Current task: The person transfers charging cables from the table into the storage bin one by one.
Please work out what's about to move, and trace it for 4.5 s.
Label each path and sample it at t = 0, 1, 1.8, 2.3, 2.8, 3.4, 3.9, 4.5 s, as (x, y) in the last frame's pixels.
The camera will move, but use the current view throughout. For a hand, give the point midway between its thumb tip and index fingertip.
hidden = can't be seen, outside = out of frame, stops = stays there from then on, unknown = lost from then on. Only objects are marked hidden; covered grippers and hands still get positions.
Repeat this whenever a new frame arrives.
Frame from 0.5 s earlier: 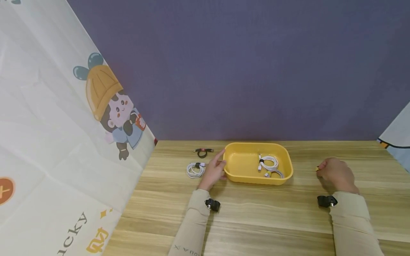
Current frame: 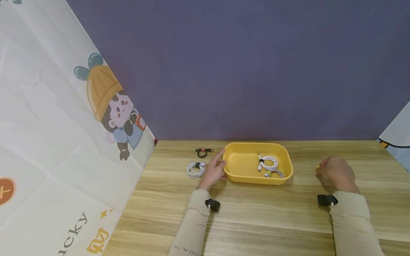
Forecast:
black cable with yellow tie: (318, 167) (320, 159) (311, 157) (307, 153) (303, 151) (300, 150) (294, 149) (287, 150)
right hand: (325, 172) (328, 158) (321, 152) (315, 153) (309, 152) (303, 154) (298, 154) (292, 155)

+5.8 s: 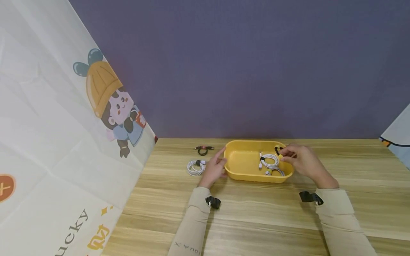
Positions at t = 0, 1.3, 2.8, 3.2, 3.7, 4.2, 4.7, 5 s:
black cable with yellow tie: (279, 151) (270, 153) (261, 159) (259, 161) (256, 163) (253, 165) stops
right hand: (284, 157) (276, 160) (268, 165) (265, 166) (262, 168) stops

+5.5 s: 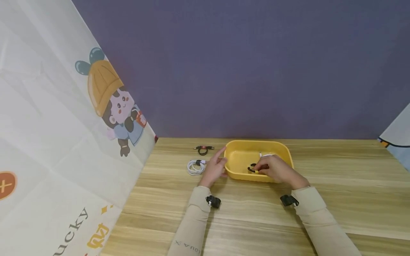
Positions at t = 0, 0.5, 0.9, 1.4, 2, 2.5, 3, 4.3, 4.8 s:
left hand: (228, 153) (229, 153) (230, 150) (231, 149) (229, 154) (227, 156) (227, 155) (197, 158) (192, 164)
right hand: (259, 173) (259, 176) (260, 172) (267, 159) (288, 154) (291, 158) stops

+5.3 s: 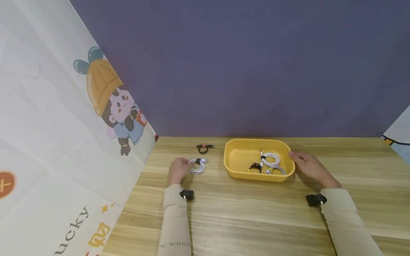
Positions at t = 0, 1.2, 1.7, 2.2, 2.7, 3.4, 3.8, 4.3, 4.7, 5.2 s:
coiled white cable with black tie: (197, 166) (197, 166) (197, 165) (197, 162) (198, 159) (203, 157) (210, 148) (211, 150) (214, 150) (215, 152)
left hand: (193, 165) (193, 165) (194, 164) (194, 160) (195, 158) (200, 155) (207, 147) (208, 147) (211, 148) (212, 149)

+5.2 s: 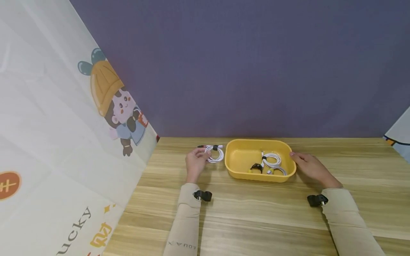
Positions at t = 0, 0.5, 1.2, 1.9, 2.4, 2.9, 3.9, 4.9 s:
coiled white cable with black tie: (215, 154) (217, 153) (221, 154) (225, 154) (228, 154) (232, 154) (241, 155) (245, 161)
left hand: (211, 152) (215, 152) (217, 151) (221, 151) (224, 151) (228, 150) (240, 150) (245, 154)

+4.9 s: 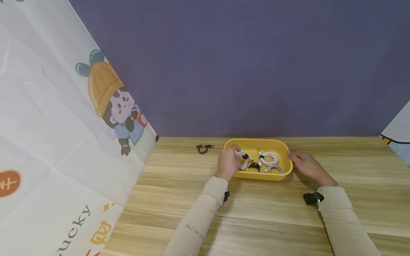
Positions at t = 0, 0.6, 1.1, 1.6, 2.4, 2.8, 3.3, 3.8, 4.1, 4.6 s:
coiled white cable with black tie: (242, 160) (243, 162) (244, 164) (244, 165) (242, 169) stops
left hand: (243, 154) (239, 156) (238, 160) (239, 163) (236, 164) (235, 165) (227, 151) (211, 154) (208, 154) (207, 153)

